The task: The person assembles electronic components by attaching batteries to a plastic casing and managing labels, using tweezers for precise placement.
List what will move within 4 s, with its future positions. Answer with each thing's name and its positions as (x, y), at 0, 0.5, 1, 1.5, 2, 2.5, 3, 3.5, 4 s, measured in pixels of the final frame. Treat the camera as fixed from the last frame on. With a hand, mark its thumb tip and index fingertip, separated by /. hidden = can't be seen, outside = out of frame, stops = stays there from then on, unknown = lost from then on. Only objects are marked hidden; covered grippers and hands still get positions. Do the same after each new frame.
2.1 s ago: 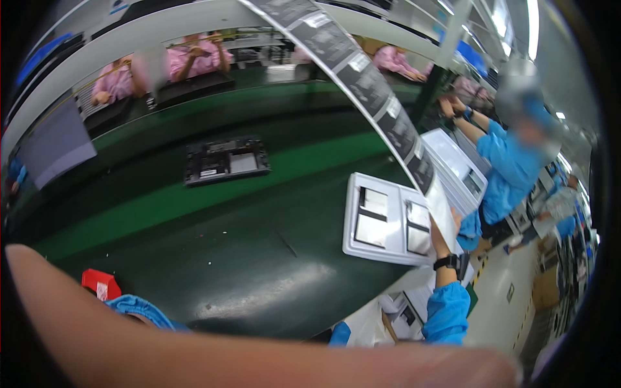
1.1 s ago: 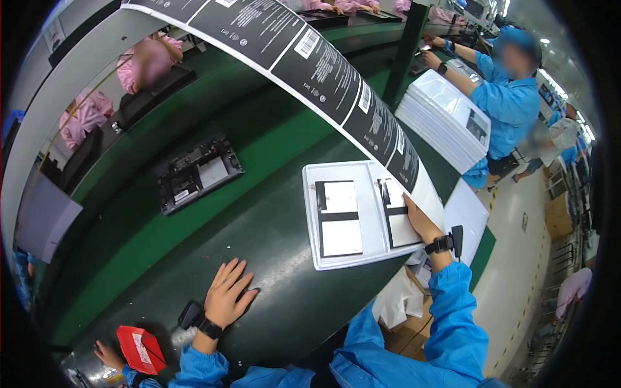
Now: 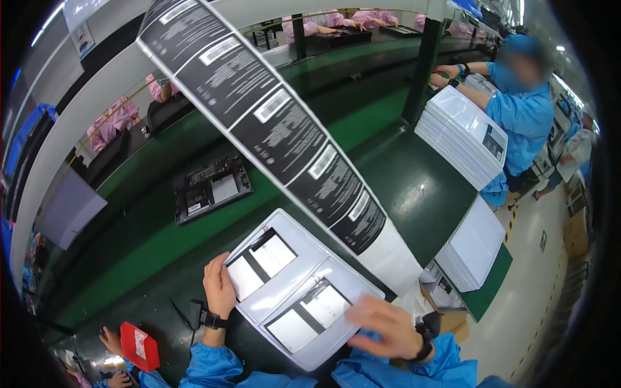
long strip of black barcode labels: (286, 141) (277, 171) (300, 226) (300, 229) (297, 210) (250, 200) stops
white plastic battery tray: (296, 288) (273, 290) stops
black barcode label: (361, 223) (363, 262) (386, 317) (372, 320) (376, 314) (319, 308) (265, 323) (266, 272) (257, 269)
black barcode label: (328, 186) (326, 221) (366, 286) (357, 292) (354, 286) (331, 215) hidden hidden hidden
black barcode label: (281, 134) (264, 156) (323, 249) (327, 260) (331, 256) (322, 186) hidden hidden hidden
black barcode label: (228, 81) (212, 98) (266, 192) (282, 208) (297, 208) hidden hidden hidden hidden
black barcode label: (180, 34) (177, 49) (221, 142) (235, 158) (246, 154) hidden hidden hidden hidden
left hand: (223, 267)/(228, 254) (319, 275)/(325, 237) (372, 292)/(378, 283) (364, 299)/(369, 288) (364, 290)/(368, 275) (316, 363)/(301, 290) (263, 326)/(254, 289) (234, 296)/(234, 280) (236, 293)/(239, 279)
right hand: (351, 344)/(351, 318) (392, 290)/(397, 286) (400, 304)/(405, 293) (394, 306)/(397, 300) (398, 316)/(403, 306) (345, 295)/(352, 292) (276, 319)/(269, 305) (270, 267)/(275, 271) (270, 266)/(276, 269)

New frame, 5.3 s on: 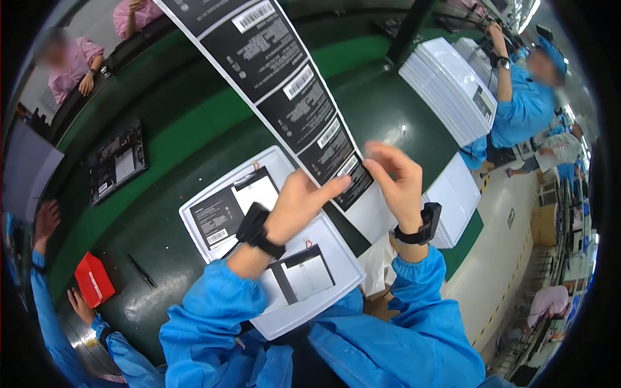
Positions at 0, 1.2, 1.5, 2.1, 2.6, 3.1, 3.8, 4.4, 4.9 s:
long strip of black barcode labels: (296, 107) (330, 165) (330, 165) (330, 165) (330, 165) (330, 165) (330, 165) (268, 62) (234, 78)
white plastic battery tray: (272, 244) (272, 244) (272, 244) (272, 244) (272, 244) (257, 247) (205, 251) (167, 263) (167, 263)
black barcode label: (216, 217) (216, 217) (216, 217) (216, 217) (216, 217) (217, 221) (175, 227) (137, 257) (137, 257)
black barcode label: (349, 181) (319, 255) (276, 327) (256, 292) (245, 293) (260, 288) (188, 292) hidden hidden
black barcode label: (327, 150) (306, 158) (306, 158) (306, 158) (306, 158) (306, 158) (306, 158) (335, 151) (334, 193)
black barcode label: (298, 107) (275, 132) (275, 132) hidden hidden hidden hidden (305, 114) (295, 142)
black barcode label: (254, 48) hidden hidden hidden hidden hidden hidden (264, 58) (237, 76)
black barcode label: hidden hidden hidden hidden hidden hidden hidden (218, 4) (177, 28)
left hand: (345, 186)/(343, 165) (311, 304)/(304, 242) (283, 322)/(287, 311) (225, 305)/(224, 294) (246, 308)/(248, 293) (247, 281)/(207, 259) (181, 279)/(171, 260) (239, 229)/(210, 177) (305, 163)/(312, 137)
right hand: (369, 164)/(371, 153) (368, 259)/(367, 255) (319, 304)/(319, 286) (288, 289)/(291, 289) (304, 287)/(307, 278) (346, 237)/(347, 227) (293, 249)/(291, 234) (347, 134)/(349, 115) (351, 168)/(355, 156)

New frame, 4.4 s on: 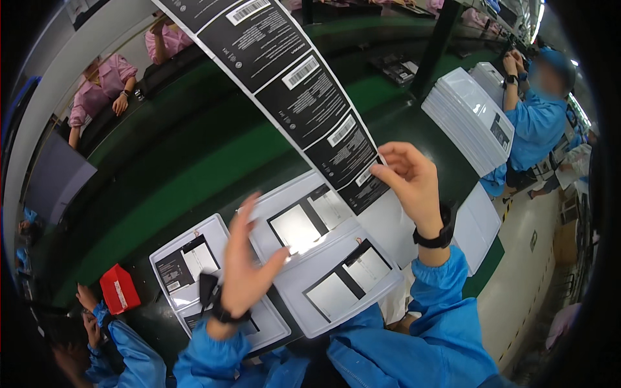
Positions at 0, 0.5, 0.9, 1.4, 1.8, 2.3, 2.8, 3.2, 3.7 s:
long strip of black barcode labels: (306, 102) (279, 118) (279, 121) (333, 143) (333, 143) (333, 143) (333, 143) (333, 143) (268, 68)
black barcode label: (367, 184) (365, 221) (359, 229) (307, 256) (290, 270) (299, 229) (294, 227) (288, 221) (288, 227)
black barcode label: (342, 152) (335, 178) (329, 180) (330, 149) (330, 149) (330, 149) (330, 149) (330, 149) (342, 157)
black barcode label: (304, 100) (284, 118) (280, 119) (303, 98) (303, 98) (303, 98) (303, 98) (303, 98) (296, 105)
black barcode label: (252, 41) (216, 62) (211, 57) hidden hidden hidden hidden (247, 43) (227, 61)
left hand: (278, 253)/(253, 205) (342, 196)/(347, 172) (338, 188)/(342, 166) (305, 273)/(314, 264) (279, 278)/(282, 270) (263, 254)/(267, 241) (279, 254)/(286, 237) (311, 264)/(313, 227) (302, 115)/(314, 108)
right hand: (377, 169)/(379, 151) (382, 200)/(385, 189) (380, 208)/(390, 198) (341, 278)/(342, 268) (314, 266)/(314, 259) (320, 228)/(321, 232) (323, 232)/(329, 219) (429, 216)/(434, 199) (352, 129)/(352, 113)

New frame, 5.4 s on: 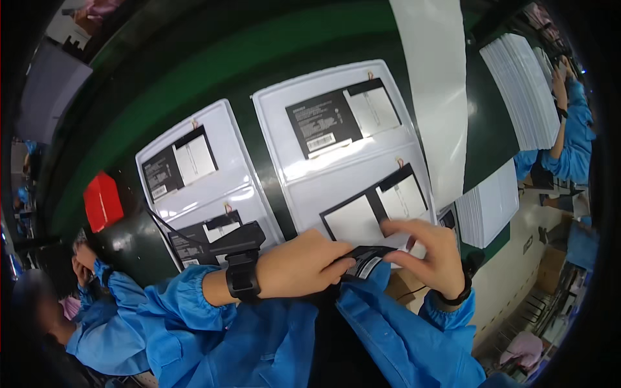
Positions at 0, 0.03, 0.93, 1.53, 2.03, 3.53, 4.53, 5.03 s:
long strip of black barcode labels: (435, 97) (435, 97) (435, 97) (435, 97) (435, 97) outside (353, 34) (363, 33)
white plastic battery tray: (347, 165) (347, 165) (347, 165) (346, 169) (349, 165) (221, 195) (210, 184) (210, 184)
black barcode label: (322, 123) (322, 123) (322, 123) (322, 123) (322, 124) (180, 171) (176, 166) (176, 166)
black barcode label: (365, 263) (360, 265) (359, 228) (354, 218) (358, 215) (216, 240) hidden hidden
black barcode label: hidden hidden hidden hidden outside outside (477, 210) (475, 197)
black barcode label: hidden hidden hidden hidden hidden outside (395, 131) (405, 128)
black barcode label: hidden hidden hidden hidden hidden hidden (362, 29) (377, 25)
left hand: (354, 258)/(345, 262) (352, 269)/(342, 271) (334, 274)/(341, 245) (380, 287)/(384, 228) (295, 199)/(277, 199) (167, 218)/(153, 208) (424, 162)/(432, 142) (427, 161)/(434, 136)
right hand: (392, 250)/(390, 235) (385, 258)/(381, 244) (381, 226)/(381, 224) (421, 193)/(425, 179) (439, 192)/(439, 179) (446, 100)/(457, 86) (453, 186)/(468, 177) (458, 176)/(474, 167)

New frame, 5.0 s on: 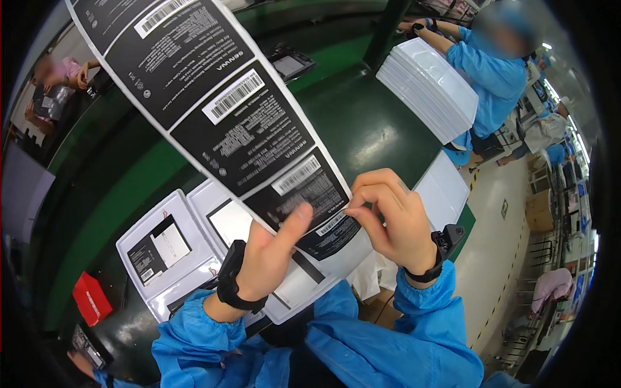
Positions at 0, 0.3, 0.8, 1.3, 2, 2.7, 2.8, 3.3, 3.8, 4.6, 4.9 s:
long strip of black barcode labels: (244, 131) (270, 141) (270, 141) (270, 141) (270, 141) (251, 104) (252, 98) (248, 107) (240, 109) (303, 183) (303, 183)
black barcode label: (330, 234) (392, 255) (238, 283) (235, 222) (236, 222) (243, 223) stops
black barcode label: (296, 192) (264, 137) (264, 137) (264, 137) (264, 137) (274, 140) (278, 139) (273, 154) (290, 159) (298, 296) (295, 279)
black barcode label: (244, 129) (236, 104) (236, 104) (236, 104) (236, 104) (238, 101) (241, 97) (239, 112) (223, 107) hidden hidden
left hand: (311, 214)/(319, 189) (289, 198)/(291, 191) (252, 279)/(249, 289) (214, 248)/(216, 236) (219, 251)/(228, 233) (261, 148)/(255, 118) (244, 107)/(265, 103) (246, 116)/(267, 107) (227, 103)/(246, 98) (294, 326)/(292, 318) (266, 317)/(267, 303)
right hand: (352, 211)/(359, 200) (434, 224)/(434, 220) (287, 266)/(276, 248) (258, 211)/(262, 215) (262, 216)/(267, 217) (300, 121)/(297, 97) (294, 120)/(291, 98) (298, 129)/(304, 122) (336, 142)/(344, 141) (318, 284)/(319, 281) (319, 271)/(319, 271)

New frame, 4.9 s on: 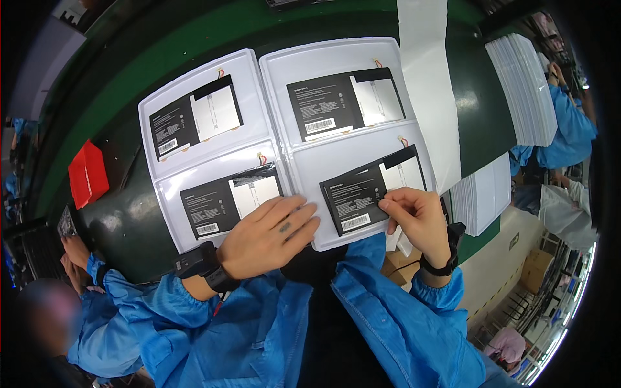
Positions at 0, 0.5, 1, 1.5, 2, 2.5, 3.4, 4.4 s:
long strip of black barcode labels: (427, 92) (427, 92) (427, 92) (427, 92) (427, 92) (435, 35) (427, 33) (400, 31)
white plastic battery tray: (347, 139) (347, 139) (352, 137) (364, 131) (214, 151) (221, 159) (212, 143) (212, 143)
black barcode label: (324, 107) (324, 107) (324, 107) (313, 102) (167, 125) (177, 138) (168, 131) (168, 131)
black barcode label: (356, 201) (360, 200) (359, 191) (348, 203) (191, 216) (199, 219) (187, 205) (187, 205)
black barcode label: hidden hidden outside outside outside outside (486, 184) (491, 158)
left hand: (302, 237)/(314, 220) (317, 228)/(336, 210) (370, 249)/(379, 193) (293, 166)/(281, 165) (158, 193)/(153, 201) (164, 199)/(158, 201) (445, 132)/(451, 131) (400, 137)/(381, 108)
right hand: (384, 203)/(382, 203) (384, 203)/(382, 201) (431, 162)/(435, 156) (461, 161)/(463, 149) (299, 178)/(301, 169) (451, 165)/(454, 154) (469, 183)/(485, 172) (492, 207)/(497, 206)

